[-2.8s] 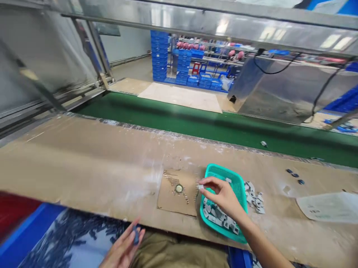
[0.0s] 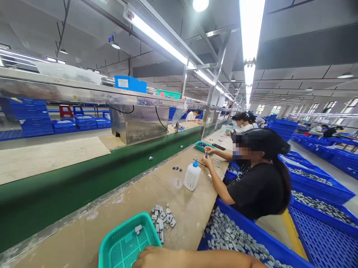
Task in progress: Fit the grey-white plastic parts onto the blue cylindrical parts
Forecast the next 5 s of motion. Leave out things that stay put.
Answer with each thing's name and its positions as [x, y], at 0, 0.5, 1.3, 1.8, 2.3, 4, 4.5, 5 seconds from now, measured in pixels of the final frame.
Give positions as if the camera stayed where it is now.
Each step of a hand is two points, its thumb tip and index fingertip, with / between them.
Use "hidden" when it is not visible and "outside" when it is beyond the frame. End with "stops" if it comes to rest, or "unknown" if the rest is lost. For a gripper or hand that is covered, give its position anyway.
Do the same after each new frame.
grey-white plastic part: hidden [135, 260] outside hidden hidden [131, 183] stops
blue cylindrical part: hidden hidden hidden outside outside [127, 185] stops
grey-white plastic part: hidden hidden hidden hidden hidden hidden [134, 251] outside

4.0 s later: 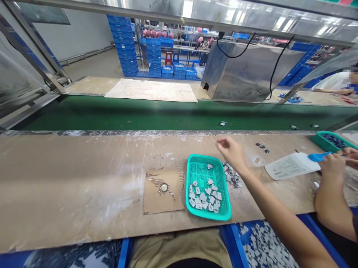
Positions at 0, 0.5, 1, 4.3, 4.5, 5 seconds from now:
grey-white plastic part: hidden [208, 170] [188, 176] [209, 141] stops
blue cylindrical part: hidden hidden outside [219, 135] stops
grey-white plastic part: hidden hidden hidden [159, 191] [169, 194] [189, 210]
blue cylindrical part: hidden hidden hidden hidden [146, 224] [179, 203]
right hand: [219, 144]/[217, 143] [210, 171]/[205, 173] [193, 178]/[189, 171] [166, 191]/[160, 188] [175, 198]/[176, 190] [195, 215]/[205, 218]

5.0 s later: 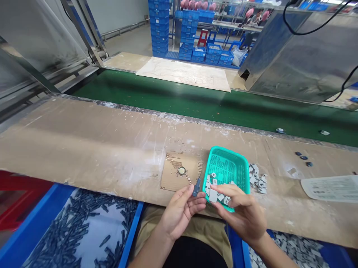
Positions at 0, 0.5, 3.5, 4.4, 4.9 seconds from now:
grey-white plastic part: [213, 195] [207, 196] [276, 138] stops
blue cylindrical part: [197, 187] [200, 191] [273, 139] stops
grey-white plastic part: hidden hidden [206, 187] [184, 214] [192, 217]
blue cylindrical part: hidden hidden [99, 241] [177, 199] [188, 208]
left hand: [194, 186]/[197, 189] [197, 189]/[203, 193] [104, 226]/[106, 216] [173, 206]/[172, 210] [179, 220]/[185, 220]
right hand: [215, 202]/[229, 208] [211, 203]/[223, 211] [201, 178]/[199, 171] [189, 203]/[187, 200] [192, 210]/[190, 208]

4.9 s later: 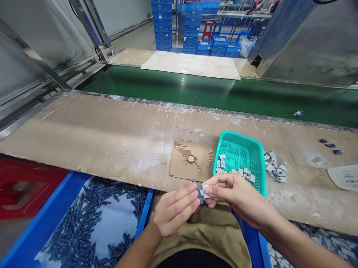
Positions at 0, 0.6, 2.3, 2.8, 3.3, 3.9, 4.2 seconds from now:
grey-white plastic part: [207, 191] [208, 184] [306, 103] stops
blue cylindrical part: [199, 194] [198, 185] [309, 106] stops
grey-white plastic part: hidden hidden [222, 157] [221, 148] [191, 157] [204, 174] [205, 182]
blue cylindrical part: hidden hidden hidden hidden [151, 196] [190, 179] [196, 183]
left hand: [190, 202]/[198, 200] [200, 188]/[194, 187] unknown
right hand: [205, 190]/[202, 190] [206, 187]/[203, 184] [226, 162]/[219, 156] [226, 150]/[223, 147] [193, 158]/[190, 157] [206, 173]/[204, 177] [207, 185]/[205, 184]

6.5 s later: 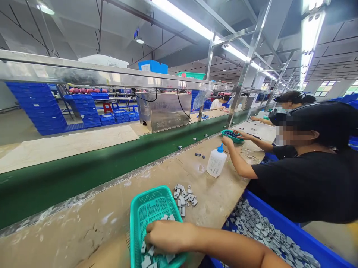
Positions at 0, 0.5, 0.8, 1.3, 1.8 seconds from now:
grey-white plastic part: hidden [144, 228] [129, 245] outside outside
right hand: [156, 255]/[153, 249] [145, 228]/[139, 225] [132, 246]/[127, 235] outside outside

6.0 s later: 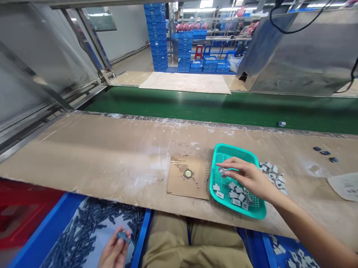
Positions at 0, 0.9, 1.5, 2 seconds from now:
grey-white plastic part: [223, 172] [195, 186] [207, 195] [205, 202]
blue cylindrical part: [124, 237] [177, 194] [192, 199] [199, 206]
left hand: [129, 232]/[124, 222] [176, 199]/[174, 195] [192, 203]/[187, 196] [201, 212]/[199, 204]
right hand: [225, 171]/[216, 168] [196, 185]/[195, 177] [208, 197]/[219, 190] [208, 212]/[220, 201]

